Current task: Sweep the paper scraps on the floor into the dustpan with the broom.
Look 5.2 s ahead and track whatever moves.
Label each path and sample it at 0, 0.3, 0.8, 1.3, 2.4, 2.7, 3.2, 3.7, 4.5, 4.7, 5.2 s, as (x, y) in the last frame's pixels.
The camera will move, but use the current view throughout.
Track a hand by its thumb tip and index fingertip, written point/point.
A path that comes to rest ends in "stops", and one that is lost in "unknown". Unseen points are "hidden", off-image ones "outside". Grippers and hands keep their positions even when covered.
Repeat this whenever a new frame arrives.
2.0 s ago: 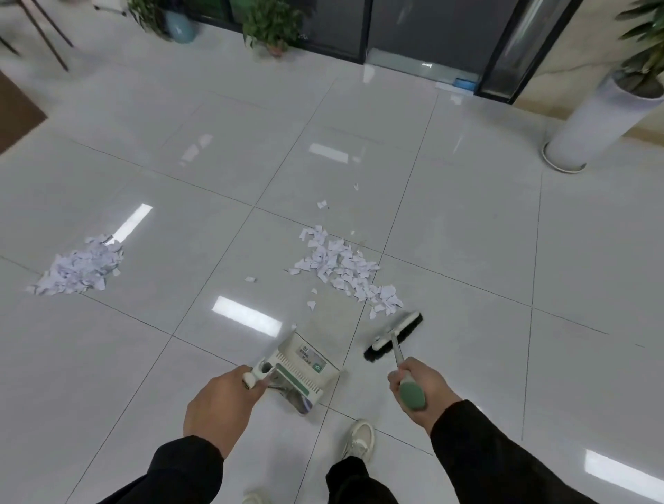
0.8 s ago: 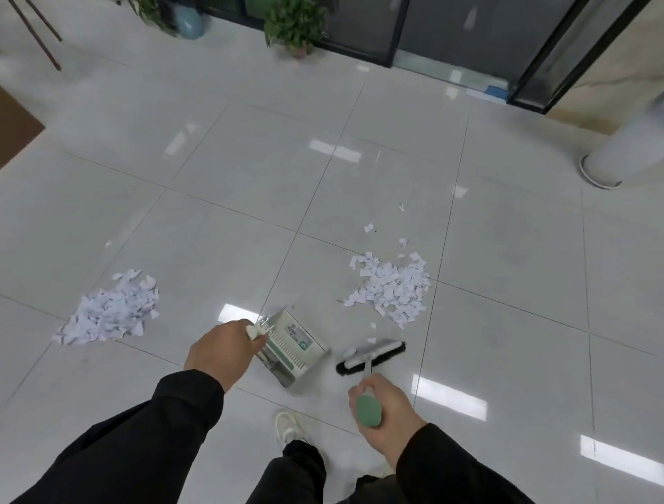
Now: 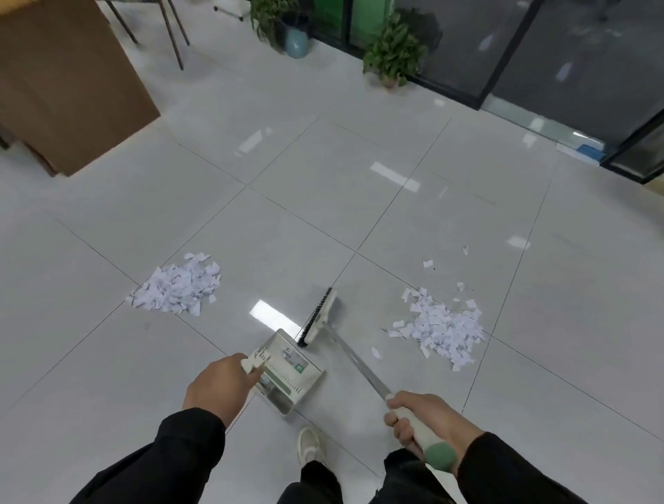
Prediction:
broom with green-tipped handle: (363, 369) (404, 359) (549, 337) (654, 332) (339, 328) (332, 310) (474, 293) (599, 228) (569, 191) (541, 199) (539, 202)
long-handled dustpan: (285, 372) (307, 392) (438, 351) (505, 328) (291, 338) (258, 332) (337, 301) (477, 230) (528, 183) (523, 184) (458, 207)
pile of white paper scraps: (444, 327) (444, 327) (533, 316) (565, 312) (303, 282) (261, 283) stops
left hand: (260, 360)/(250, 376) (285, 376)/(276, 387) (410, 345)/(408, 359) (470, 319)/(466, 335) (263, 335)/(256, 347) (233, 327)/(225, 332) (318, 282)/(303, 287) (459, 214)/(449, 223) (502, 173)/(497, 184) (497, 175)/(494, 185) (436, 196)/(428, 206)
right hand: (387, 409)/(386, 409) (436, 393)/(436, 393) (604, 370)/(594, 374) outside (349, 361)/(345, 363) (351, 351)/(348, 352) (489, 333)/(484, 336) (611, 249)/(608, 254) (577, 215)/(574, 217) (561, 230)/(553, 231) (564, 239)/(555, 238)

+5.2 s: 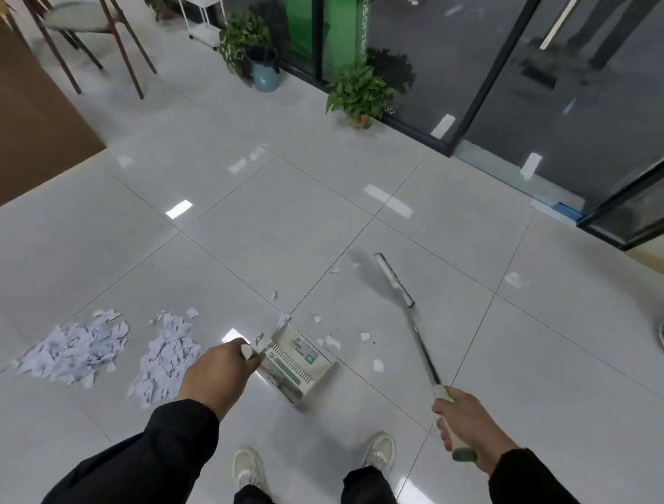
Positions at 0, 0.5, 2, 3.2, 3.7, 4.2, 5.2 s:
broom with green-tipped handle: (422, 348) (342, 399) (329, 246) (146, 352) (10, 382) (69, 285) outside
long-handled dustpan: (295, 363) (219, 373) (244, 259) outside outside outside outside
left hand: (262, 349)/(249, 363) (186, 364)/(171, 378) (199, 264)/(187, 280) outside outside outside outside
right hand: (440, 415)/(434, 407) (323, 455)/(323, 456) (329, 284)/(329, 283) (141, 385)/(149, 385) (16, 427)/(25, 421) (86, 302)/(90, 306) outside

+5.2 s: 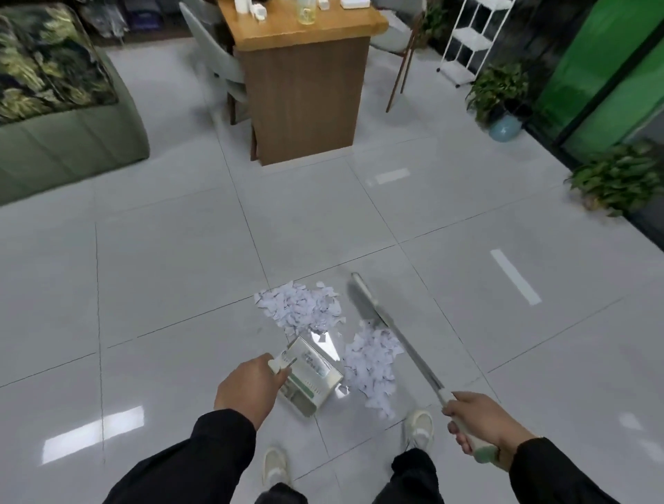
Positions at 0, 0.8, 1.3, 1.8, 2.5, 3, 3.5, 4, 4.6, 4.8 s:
broom with green-tipped handle: (415, 356) (340, 494) (210, 368) (275, 358) (343, 324) (364, 333) (388, 383) (491, 306) (485, 296) (491, 290)
long-handled dustpan: (307, 376) (236, 419) (152, 359) (163, 319) (227, 301) (217, 348) (242, 455) (400, 396) (444, 333) (449, 326)
pile of white paper scraps: (372, 364) (372, 364) (222, 298) (213, 279) (286, 277) (280, 300) (293, 347) (319, 315) stops
left hand: (288, 359)/(276, 367) (225, 387)/(212, 379) (163, 327)/(171, 314) (160, 294)/(150, 299) (195, 294)/(181, 305) (184, 339)/(170, 354) (200, 454)/(191, 474) (368, 414)/(365, 426) (440, 342)/(429, 344) (440, 337)/(430, 344)
right hand: (450, 416)/(447, 416) outside (201, 400)/(210, 403) (263, 408)/(263, 414) (332, 357)/(332, 360) (365, 385)/(373, 392) (423, 451)/(425, 457) (538, 342)/(538, 345) (535, 316)/(532, 320) (540, 314)/(537, 317)

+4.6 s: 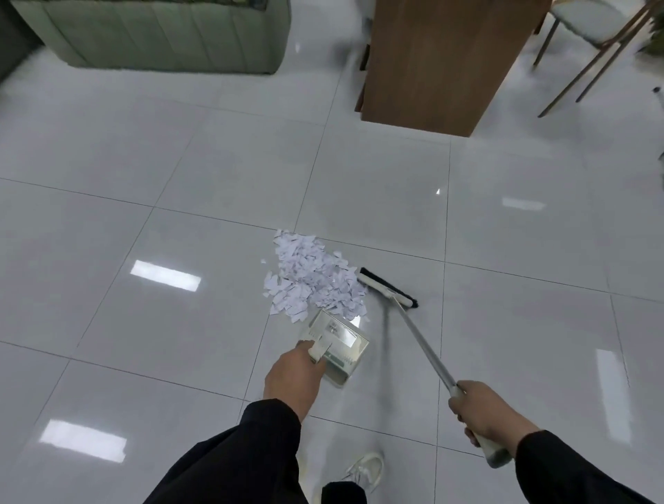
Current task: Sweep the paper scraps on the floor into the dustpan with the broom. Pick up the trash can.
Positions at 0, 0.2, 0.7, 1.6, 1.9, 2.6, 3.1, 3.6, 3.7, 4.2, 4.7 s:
broom with green-tipped handle: (425, 347) (437, 347) (455, 327) outside outside outside outside outside outside outside outside
left hand: (321, 351)/(315, 348) (327, 348)/(317, 348) (338, 322)/(308, 294) outside/(650, 164) outside outside outside outside outside outside outside
right hand: (464, 409)/(458, 411) (472, 412)/(467, 413) (482, 385)/(475, 385) outside outside outside outside outside outside outside outside

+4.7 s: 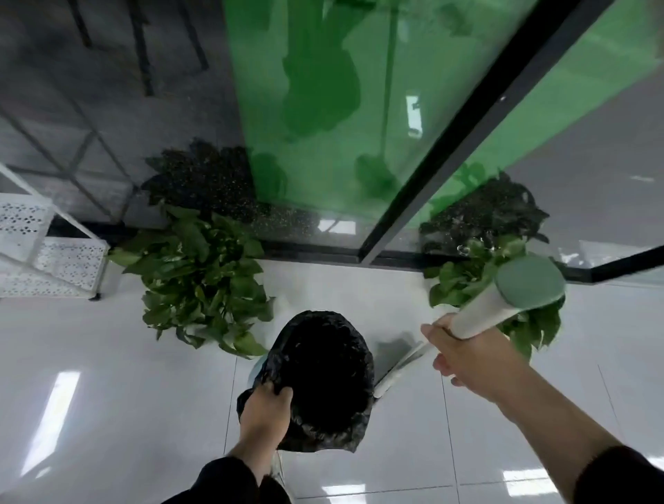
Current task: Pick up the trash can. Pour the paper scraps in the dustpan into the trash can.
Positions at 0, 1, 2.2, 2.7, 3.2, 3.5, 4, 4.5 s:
broom with green-tipped handle: (427, 345) hidden hidden hidden hidden hidden hidden outside
blue trash can with black liner: (314, 379) outside hidden hidden hidden hidden outside outside
left hand: (285, 394)/(284, 404) outside unknown

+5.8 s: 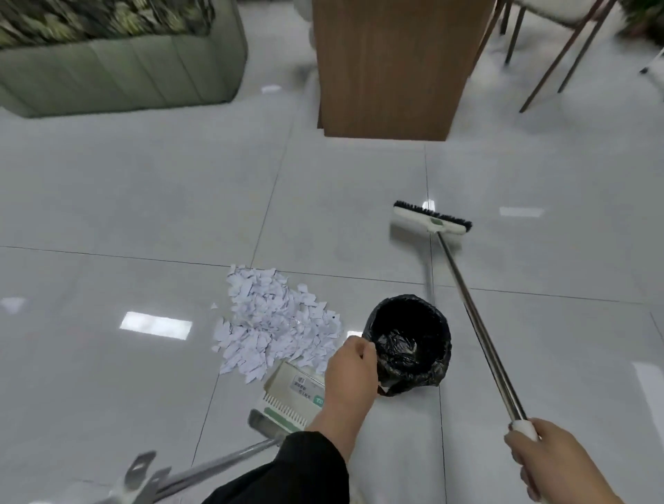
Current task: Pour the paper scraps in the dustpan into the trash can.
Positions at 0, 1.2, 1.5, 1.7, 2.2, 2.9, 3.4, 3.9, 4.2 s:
broom with green-tipped handle: (477, 322) (172, 422) (168, 453) (195, 443) (212, 491) (299, 434) outside outside outside
long-handled dustpan: (289, 401) (272, 419) (233, 455) (227, 448) (269, 408) (273, 410) (273, 422) (274, 421) (260, 427)
pile of white paper scraps: (274, 322) (274, 322) (274, 322) (274, 322) (210, 321) (206, 321) (207, 325) (198, 337) (198, 337)
left hand: (365, 343)/(373, 351) outside outside outside (39, 501)/outside outside (64, 497)/(53, 497) outside outside
right hand: (512, 443)/(511, 449) outside outside outside outside outside outside unknown

